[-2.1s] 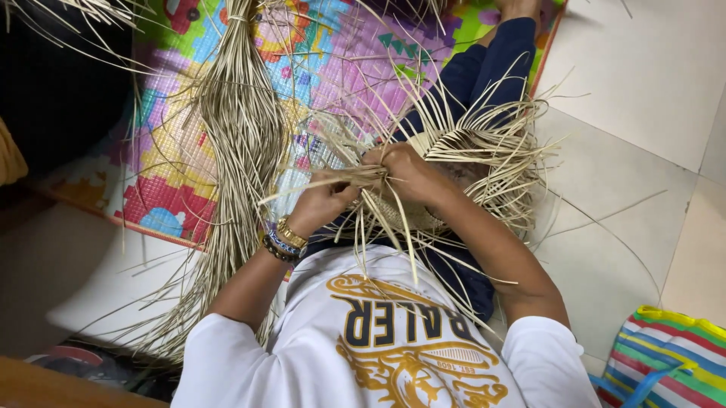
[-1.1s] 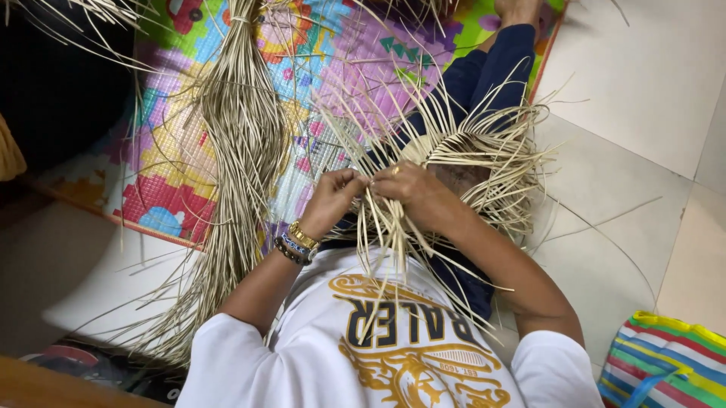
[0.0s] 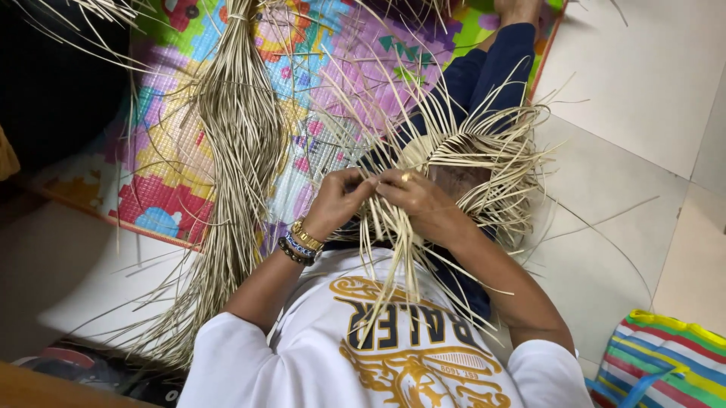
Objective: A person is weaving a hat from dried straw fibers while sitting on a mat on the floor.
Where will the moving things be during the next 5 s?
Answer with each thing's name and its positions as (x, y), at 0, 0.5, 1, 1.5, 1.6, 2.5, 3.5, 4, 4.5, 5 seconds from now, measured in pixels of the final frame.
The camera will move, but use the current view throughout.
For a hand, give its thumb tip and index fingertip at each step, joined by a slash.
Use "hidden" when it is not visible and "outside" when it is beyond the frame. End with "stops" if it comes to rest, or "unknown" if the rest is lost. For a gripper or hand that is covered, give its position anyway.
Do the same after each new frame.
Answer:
left hand: (369, 181)/(372, 190) (373, 185)/(377, 187) (371, 179)/(372, 191) (372, 181)/(373, 192) (372, 182)/(373, 191) (383, 183)/(384, 181) (371, 176)/(371, 187) (385, 182)/(384, 183) (383, 175)/(385, 177) (383, 176)/(384, 169)
right hand: (383, 196)/(376, 187) (385, 196)/(379, 185) (388, 200)/(381, 193) (386, 194)/(384, 180) (385, 189)/(383, 181) (376, 166)/(386, 170) (386, 191)/(389, 187) (389, 169)/(387, 163) (392, 182)/(389, 173) (394, 184)/(396, 183)

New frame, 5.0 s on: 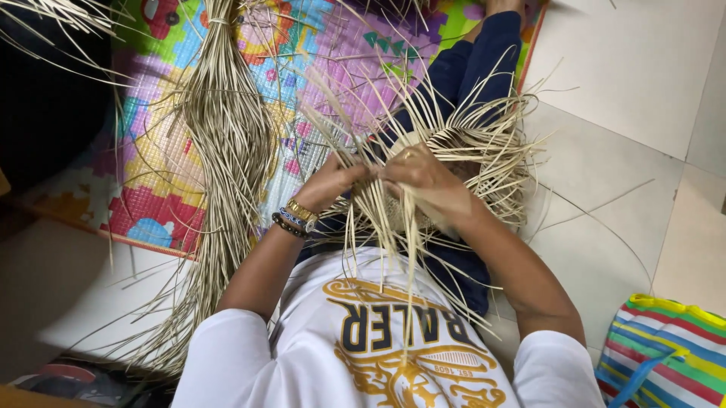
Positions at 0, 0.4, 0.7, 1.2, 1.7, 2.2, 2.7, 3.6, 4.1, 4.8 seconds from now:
left hand: (373, 175)/(374, 168) (379, 181)/(381, 173) (373, 171)/(375, 177) (377, 171)/(371, 169) (383, 173)/(381, 168) (380, 173)/(380, 172) (380, 170)/(373, 166) (386, 171)/(385, 166) (385, 169)/(387, 159) (391, 172)/(385, 168)
right hand: (384, 183)/(386, 182) (377, 163)/(382, 155) (394, 188)/(387, 183) (387, 186)/(388, 184) (380, 154)/(379, 150) (377, 150)/(374, 133) (389, 181)/(389, 178) (399, 176)/(393, 170) (391, 174)/(400, 170) (394, 172)/(402, 173)

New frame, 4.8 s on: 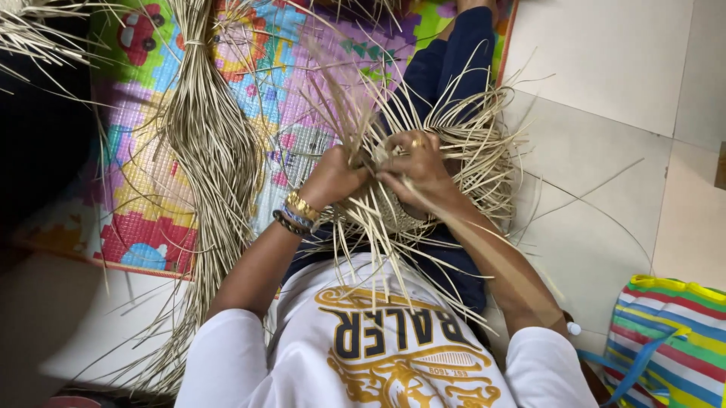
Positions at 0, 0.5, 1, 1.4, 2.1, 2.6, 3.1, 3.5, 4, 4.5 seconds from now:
right hand: (377, 179)/(385, 178) (382, 180)/(387, 174) (389, 187)/(389, 179) (389, 164)/(392, 161) (377, 163)/(386, 163) (390, 176)/(389, 171) (380, 163)/(384, 163) (394, 176)/(388, 169) (388, 165)/(391, 161) (388, 160)/(387, 159)

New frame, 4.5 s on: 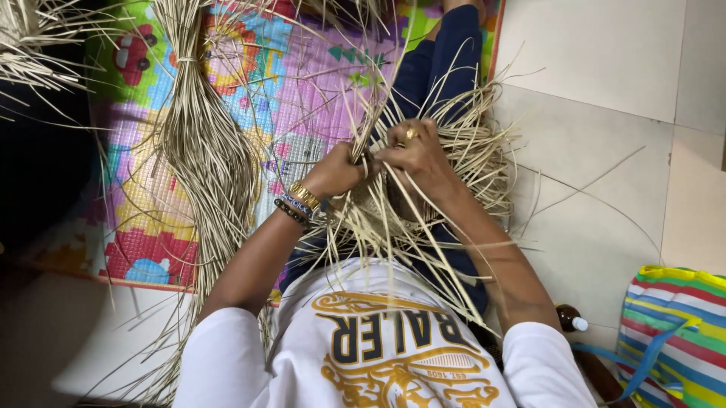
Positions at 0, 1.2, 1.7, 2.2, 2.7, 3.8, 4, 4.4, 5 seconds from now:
left hand: (371, 173)/(368, 174) (377, 167)/(375, 167) (383, 165)/(375, 166) (378, 169)/(372, 169) (380, 168)/(373, 170) (366, 168)/(367, 164) (370, 168)/(370, 166) (382, 161)/(369, 161) (384, 161)/(377, 155)
right hand: (378, 161)/(377, 160) (382, 155)/(377, 149) (386, 152)/(385, 150) (381, 145)/(384, 141) (405, 173)/(401, 167) (404, 164)/(403, 163) (388, 144)/(390, 148) (369, 73)/(376, 67) (381, 154)/(384, 151)

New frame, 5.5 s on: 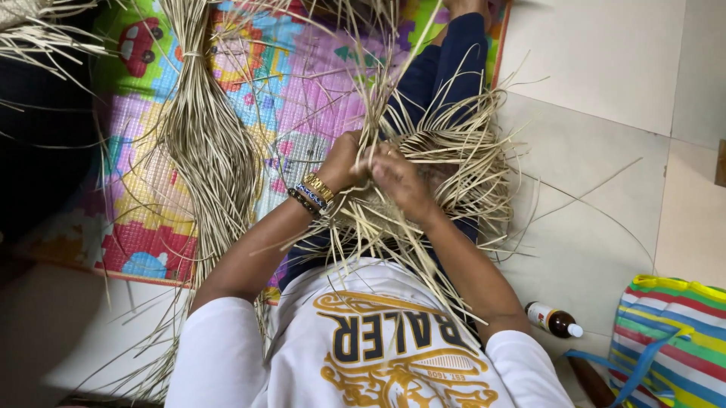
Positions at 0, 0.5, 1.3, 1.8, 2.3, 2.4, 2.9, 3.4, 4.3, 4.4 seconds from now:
partly woven straw hat: (407, 177) (409, 185) (407, 186) (405, 184) (405, 186) (405, 187) (404, 187) (403, 184) (402, 190) (403, 191)
left hand: (379, 160)/(376, 159) (359, 155)/(343, 137) (349, 183)/(349, 190) (359, 184)/(355, 189) (358, 184)/(352, 192) (351, 178)/(348, 192) (323, 196)/(318, 211) (329, 194)/(328, 204) stops
right hand: (369, 173)/(360, 177) (336, 253)/(350, 254) (365, 251)/(356, 262) (394, 181)/(388, 174) (368, 186)/(360, 184) (349, 199)/(339, 196) (300, 250)/(294, 240) (373, 155)/(378, 157) (402, 213)/(378, 155) (398, 214)/(369, 156)

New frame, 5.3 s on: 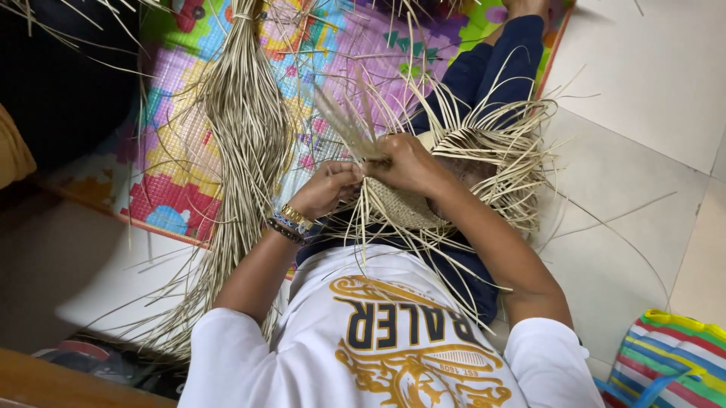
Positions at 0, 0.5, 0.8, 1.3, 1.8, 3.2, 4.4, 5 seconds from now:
left hand: (358, 177)/(360, 181) (353, 182)/(365, 187) (361, 176)/(369, 176) (365, 176)/(370, 179) (370, 180)/(375, 177) (376, 170)/(381, 175) (384, 171)/(381, 179) (387, 166)/(386, 176)
right hand: (368, 176)/(377, 169) (380, 181)/(384, 173) (382, 179)/(372, 182) (378, 177)/(386, 177) (381, 170)/(377, 166) (386, 178)/(383, 171) (395, 174)/(396, 176) (397, 179)/(393, 178)

